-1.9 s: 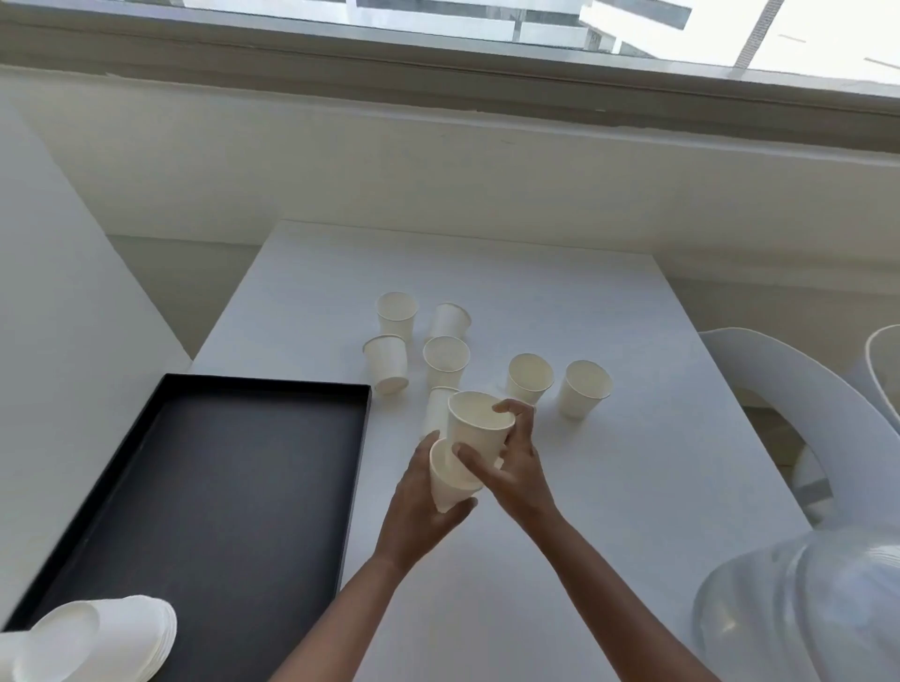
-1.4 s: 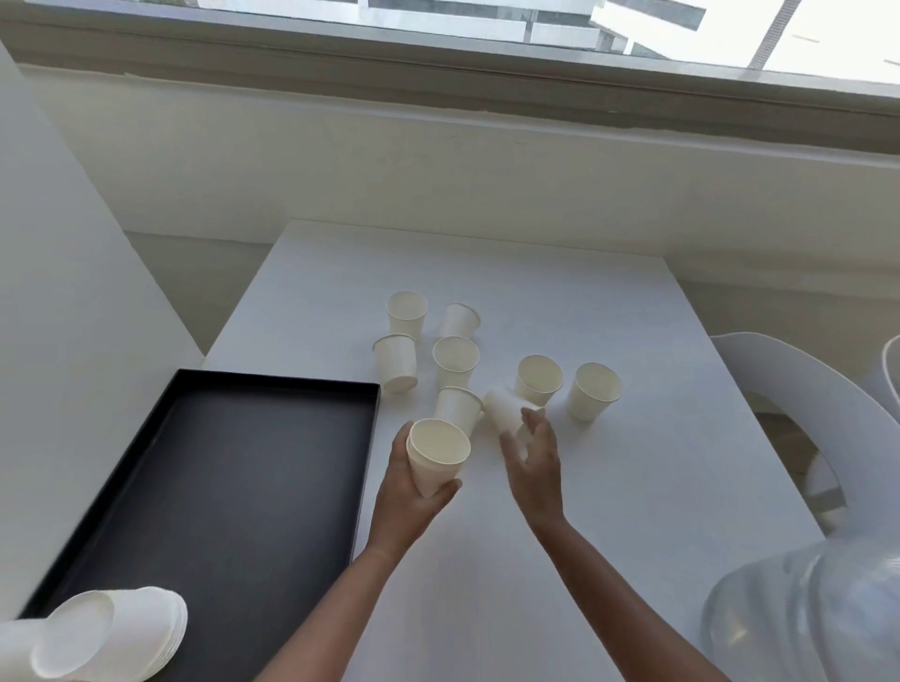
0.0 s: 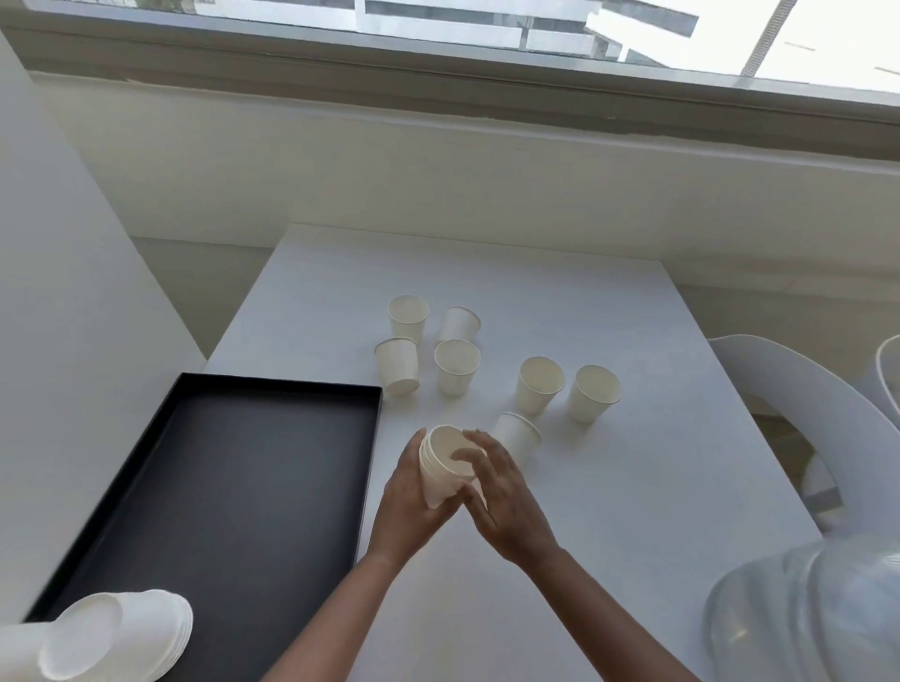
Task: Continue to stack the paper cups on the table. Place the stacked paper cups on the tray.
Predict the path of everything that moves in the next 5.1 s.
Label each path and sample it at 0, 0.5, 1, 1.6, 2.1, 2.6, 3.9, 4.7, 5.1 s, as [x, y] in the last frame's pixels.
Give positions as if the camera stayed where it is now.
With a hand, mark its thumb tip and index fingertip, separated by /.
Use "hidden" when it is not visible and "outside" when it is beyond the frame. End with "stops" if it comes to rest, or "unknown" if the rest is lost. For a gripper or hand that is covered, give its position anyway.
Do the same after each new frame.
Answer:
white paper cup: [442, 477] [434, 484] [439, 483] [450, 475] [446, 476] [435, 476] [350, 474] [251, 594] [201, 657]
white paper cup: [516, 437] [520, 468] [463, 436] [459, 452] [453, 456] [441, 456] hidden hidden hidden
white paper cup: [593, 392] [593, 392] [593, 392] [593, 392] [593, 392] [600, 392] [339, 456] hidden hidden
left hand: [469, 489]/[425, 428] [451, 504]/[413, 437] [459, 500]/[421, 435] [480, 478]/[427, 414] [472, 489]/[417, 419] [461, 489]/[407, 421] [390, 479]/[329, 456] [169, 470]/[205, 476] [207, 473]/[232, 477]
right hand: [454, 476]/[452, 457] [540, 447]/[539, 456] [476, 444]/[469, 437] [455, 474]/[452, 440] [613, 416]/[612, 391] [618, 404]/[617, 401] [400, 448]/[393, 448] [245, 576]/[265, 522] outside/[177, 606]

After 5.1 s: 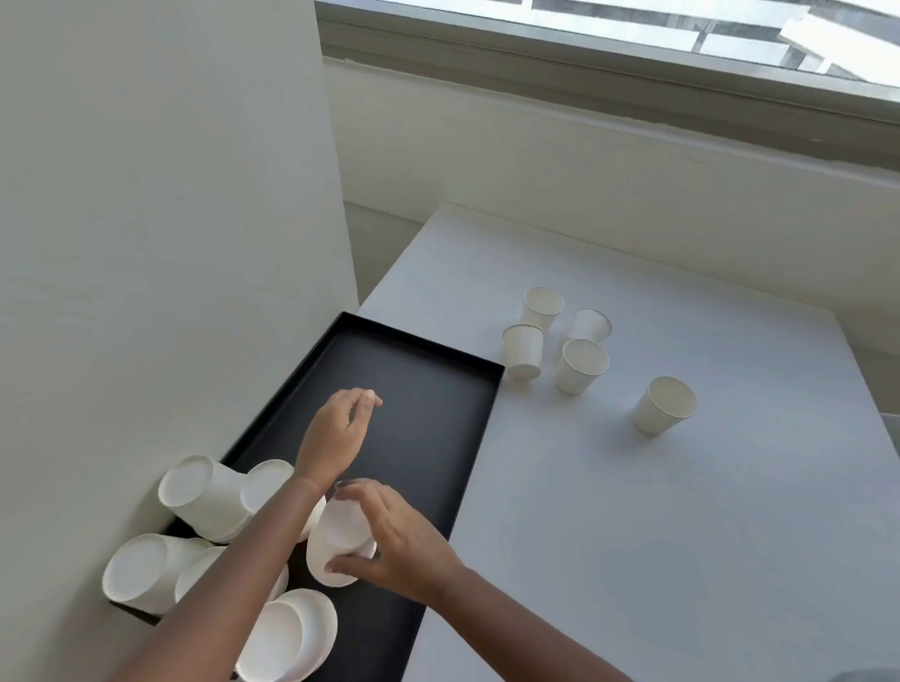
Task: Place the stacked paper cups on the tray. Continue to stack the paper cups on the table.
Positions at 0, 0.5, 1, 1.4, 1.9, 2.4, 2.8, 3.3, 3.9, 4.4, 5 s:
white paper cup: [342, 536] [341, 561] [369, 567] [356, 566] [311, 546] stops
white paper cup: [664, 404] [664, 404] [664, 404] [664, 404] [664, 404] [664, 404] [664, 404] [671, 403] [549, 386] [526, 394] [512, 393]
white paper cup: [581, 364] [581, 364] [581, 364] [581, 364] [581, 364] [581, 364] [581, 364] [581, 364] [581, 364] [581, 364] [581, 344]
left hand: [367, 395]/[382, 405] [415, 402]/[417, 395] [457, 415]/[451, 399] [444, 420]/[438, 406] [471, 423]/[463, 403] [518, 418]/[499, 374] [538, 426]/[530, 380] [538, 419]/[521, 373] [572, 410]/[519, 344] [542, 412]/[498, 350] [526, 410]/[488, 350]
right hand: [324, 558]/[334, 489] [345, 565]/[338, 517] [398, 553]/[391, 501] [364, 572]/[362, 511] [439, 521]/[429, 487] [620, 442]/[617, 421] [660, 431]/[684, 406] [676, 414]/[685, 416] [555, 408]/[566, 397] [586, 385]/[595, 362] [590, 362]/[590, 355]

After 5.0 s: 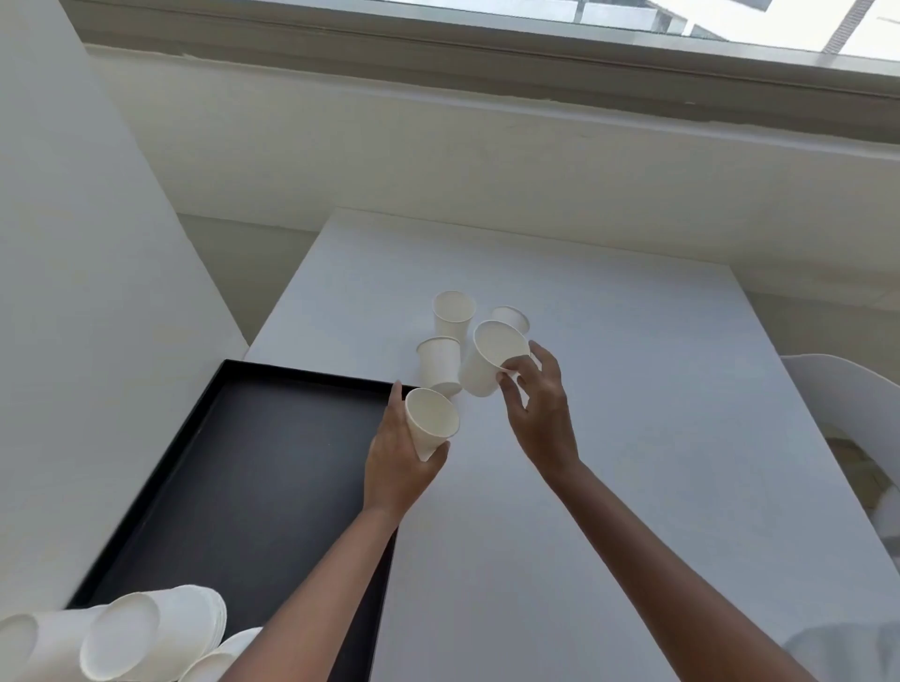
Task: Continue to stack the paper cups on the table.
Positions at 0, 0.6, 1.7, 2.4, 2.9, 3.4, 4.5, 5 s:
white paper cup: [430, 422] [433, 420] [509, 408] [523, 410] [523, 403] [521, 401] [529, 410] [514, 391]
white paper cup: [494, 356] [436, 399] [514, 390] [525, 394] [523, 390] hidden hidden hidden
white paper cup: [439, 363] [439, 363] [443, 360] [462, 384] [487, 329] [517, 366] [527, 398] [514, 379]
white paper cup: [453, 314] [453, 314] [453, 314] [453, 314] [453, 314] [453, 314] [455, 310] [502, 317]
left hand: [447, 439]/[395, 380] [462, 425]/[422, 387] [456, 370]/[414, 337] [476, 366]/[455, 371] [503, 350]/[481, 349] [531, 383]/[509, 371] [454, 318]/[442, 317] [502, 337]/[483, 330]
right hand: [504, 377]/[504, 368] [433, 427]/[434, 393] [491, 403]/[528, 366] [502, 409]/[543, 367] [501, 406]/[551, 362] [490, 391]/[545, 347] [504, 417]/[555, 370] [488, 395]/[545, 346]

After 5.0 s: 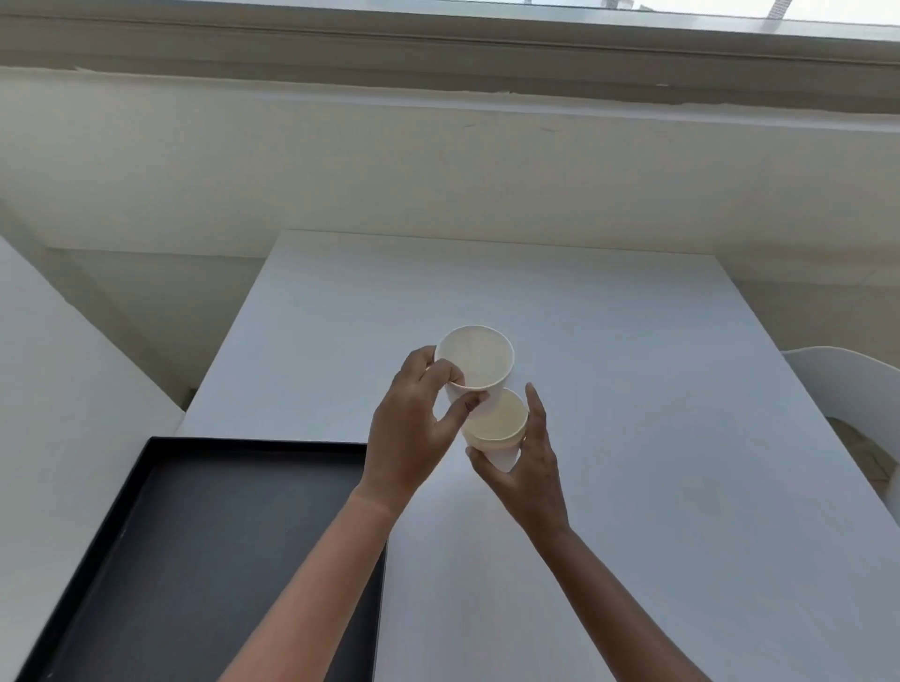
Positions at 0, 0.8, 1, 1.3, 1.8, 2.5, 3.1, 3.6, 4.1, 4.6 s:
white paper cup: [498, 444] [527, 450] [539, 465] [554, 488] [560, 498] [525, 500] [527, 554] [522, 588] [498, 610] [469, 660]
white paper cup: [474, 364] [525, 420] [539, 435] [554, 463] [561, 472] hidden hidden hidden hidden hidden
white paper cup: [488, 364] [488, 364] [488, 364] [488, 364] [491, 358] [532, 423] [513, 521] [540, 604] [535, 669] outside
left hand: [476, 389]/[453, 381] [470, 382]/[452, 358] [468, 378]/[439, 348] [481, 373]/[434, 356] [489, 379]/[447, 357] [536, 478]/[483, 416] [526, 567]/[475, 500] [521, 576]/[473, 498] [537, 638]/[485, 549] [517, 673]/[451, 594]
right hand: [468, 451]/[529, 384] [498, 455]/[554, 391] [509, 469]/[570, 405] [522, 495]/[582, 432] [528, 507]/[585, 444] [489, 501]/[548, 436] [483, 547]/[548, 472] [484, 579]/[544, 500] [477, 632]/[535, 523] [526, 655]/[551, 586]

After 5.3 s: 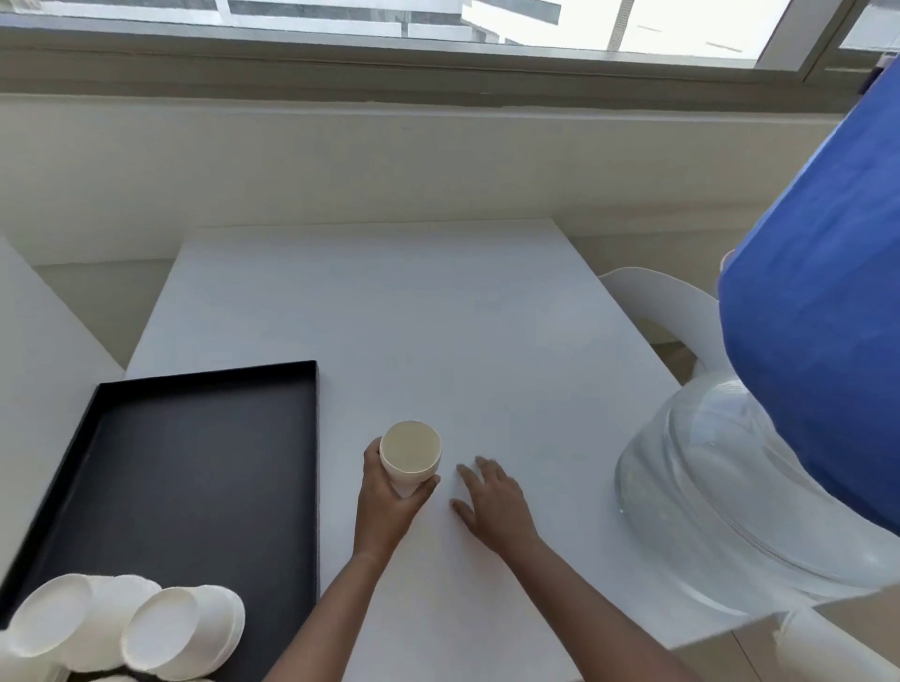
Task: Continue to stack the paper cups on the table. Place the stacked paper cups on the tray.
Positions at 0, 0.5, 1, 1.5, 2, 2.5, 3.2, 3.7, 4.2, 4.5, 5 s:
white paper cup: [409, 474] [441, 532] [496, 553] [485, 537] [544, 562] [526, 558] [504, 540] [471, 528] [443, 515] [405, 504] [384, 514]
white paper cup: [411, 450] [444, 507] [502, 526] [491, 511] [552, 535] [533, 531] [511, 518] hidden hidden hidden hidden
white paper cup: [830, 651] [830, 651] [830, 651] [806, 639] [799, 642] [821, 655] [540, 469] [492, 460] [440, 465] [400, 453] [381, 482]
left hand: [439, 478]/[391, 438] [475, 540]/[420, 492] [528, 565]/[481, 506] [519, 550]/[472, 490] [569, 580]/[531, 507] [552, 576]/[510, 503] [530, 557]/[493, 489] [498, 539]/[467, 472] [482, 528]/[435, 470] [445, 516]/[386, 458] [401, 551]/[367, 476]
right hand: [455, 496]/[462, 456] [497, 556]/[505, 509] [555, 564]/[552, 534] outside outside/[843, 628] outside/[870, 642] [561, 513]/[569, 475] [490, 500]/[524, 438] [447, 526]/[457, 452] [469, 469]/[464, 458] [409, 477]/[381, 490]

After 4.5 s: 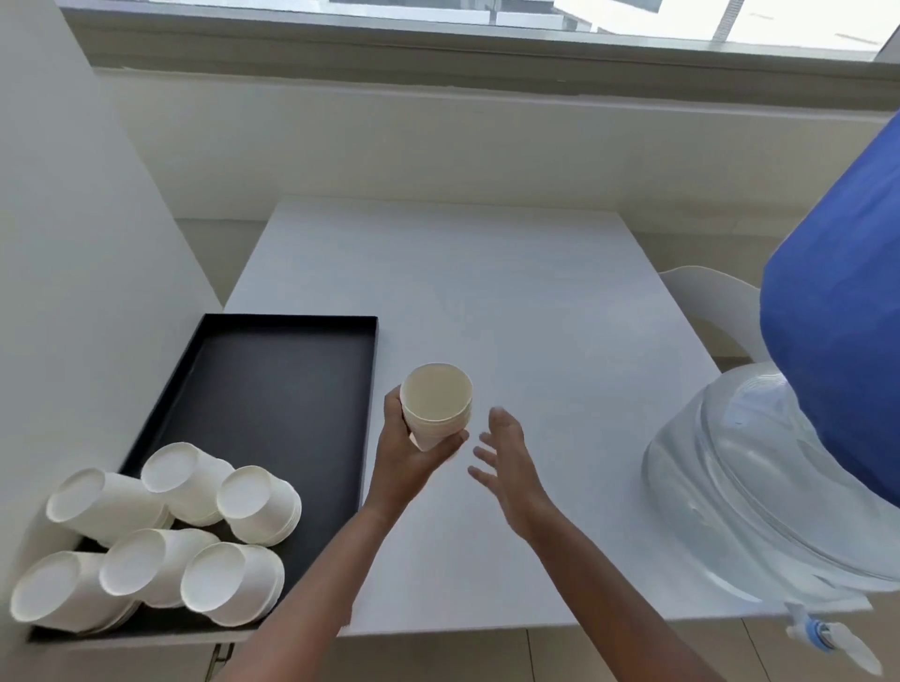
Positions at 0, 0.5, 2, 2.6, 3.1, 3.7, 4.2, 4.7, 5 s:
white paper cup: [435, 425] [417, 432] [309, 515] [315, 507] [319, 511] [316, 507] stops
white paper cup: [436, 397] [412, 421] hidden hidden hidden hidden hidden hidden hidden
left hand: [467, 437]/[423, 388] [427, 459]/[406, 394] [259, 452]/[272, 439] [274, 445]/[268, 436] [299, 426]/[301, 425] [274, 434]/[279, 434] [399, 418]/[392, 398] [464, 454]/[436, 412] [458, 449]/[425, 407]
right hand: [493, 407]/[491, 404] [441, 407]/[416, 420] [299, 539]/[304, 493] [322, 532]/[308, 481] [312, 534]/[315, 465] [322, 525]/[306, 469] [442, 463]/[441, 434] [499, 454]/[508, 424] [494, 454]/[504, 420]

